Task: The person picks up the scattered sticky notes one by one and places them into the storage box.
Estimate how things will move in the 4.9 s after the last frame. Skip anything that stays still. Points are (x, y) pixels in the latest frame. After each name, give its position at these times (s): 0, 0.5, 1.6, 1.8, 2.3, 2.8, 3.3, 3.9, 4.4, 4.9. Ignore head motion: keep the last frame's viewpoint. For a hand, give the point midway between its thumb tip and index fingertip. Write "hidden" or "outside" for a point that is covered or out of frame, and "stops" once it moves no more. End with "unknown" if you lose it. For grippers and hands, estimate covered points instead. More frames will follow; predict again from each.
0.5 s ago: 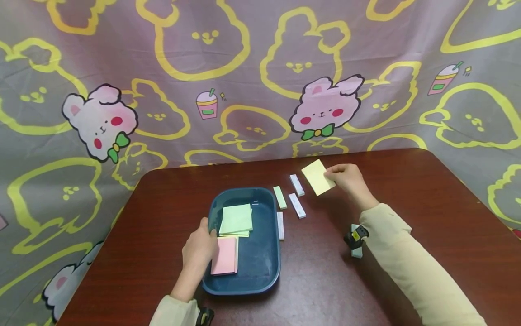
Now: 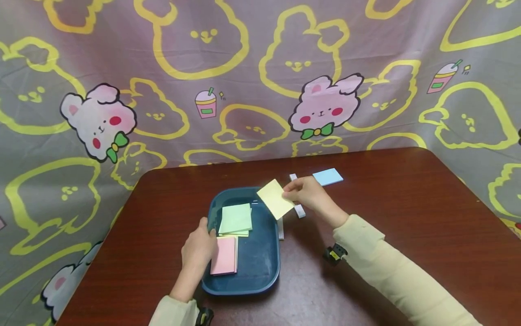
yellow sticky note pad: (275, 199) (248, 227) (234, 249) (235, 249) (230, 252) (226, 253) stops
right hand: (284, 195) (256, 226) (239, 243) (240, 242) (235, 247) (230, 249) (229, 251) (228, 251) (229, 250) (232, 227)

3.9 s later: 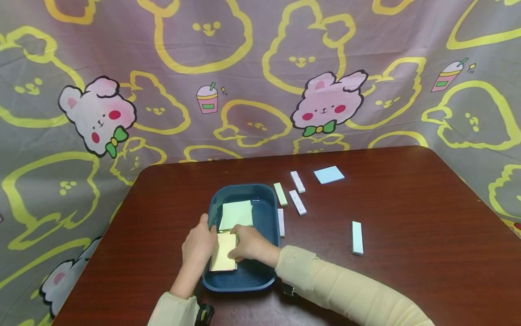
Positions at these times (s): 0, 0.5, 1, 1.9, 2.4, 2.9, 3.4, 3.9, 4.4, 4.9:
right hand: (229, 248) (230, 247) (234, 224) (296, 164) (330, 169) (334, 178) (332, 181) (333, 180) stops

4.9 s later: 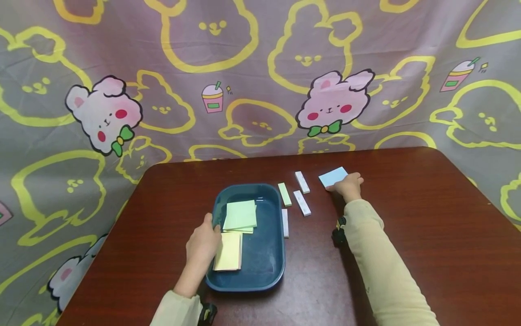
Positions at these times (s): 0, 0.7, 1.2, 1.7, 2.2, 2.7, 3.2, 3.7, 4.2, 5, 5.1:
blue sticky note pad: (334, 177) (333, 177) (334, 176) (337, 177) (335, 177) (327, 168) (300, 165) (269, 183) (249, 215) (233, 247) (232, 248)
right hand: (341, 183) (339, 182) (339, 180) (343, 178) (346, 176) (336, 169) (309, 163) (276, 179) (253, 207) (237, 240) (235, 242)

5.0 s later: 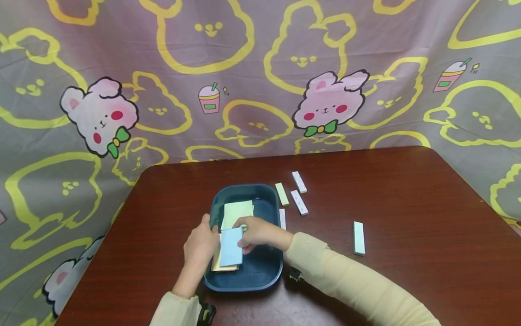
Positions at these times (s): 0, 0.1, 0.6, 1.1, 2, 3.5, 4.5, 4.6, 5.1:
right hand: (235, 240) (233, 242) (231, 242) (230, 244) (229, 244) (344, 212) (359, 231) stops

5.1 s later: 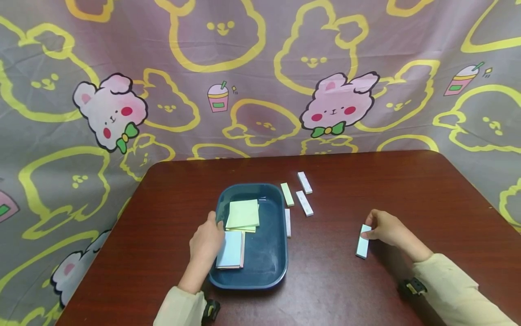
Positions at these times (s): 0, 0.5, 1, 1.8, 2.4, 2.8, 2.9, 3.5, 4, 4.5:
narrow light blue sticky note pad: (364, 241) (362, 239) (353, 234) (298, 227) (262, 238) (254, 246) (253, 247) (249, 252) stops
right hand: (365, 232) (360, 230) (351, 220) (296, 210) (261, 223) (251, 233) (250, 234) (249, 242) stops

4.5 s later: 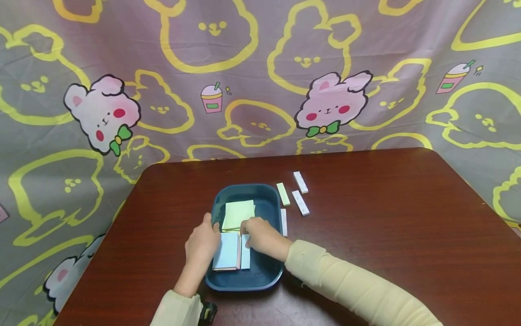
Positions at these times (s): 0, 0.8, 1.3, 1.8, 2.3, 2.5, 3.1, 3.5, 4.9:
right hand: (243, 241) (244, 240) (243, 234) (252, 198) (286, 178) (293, 183) (298, 199) (297, 203) (301, 184)

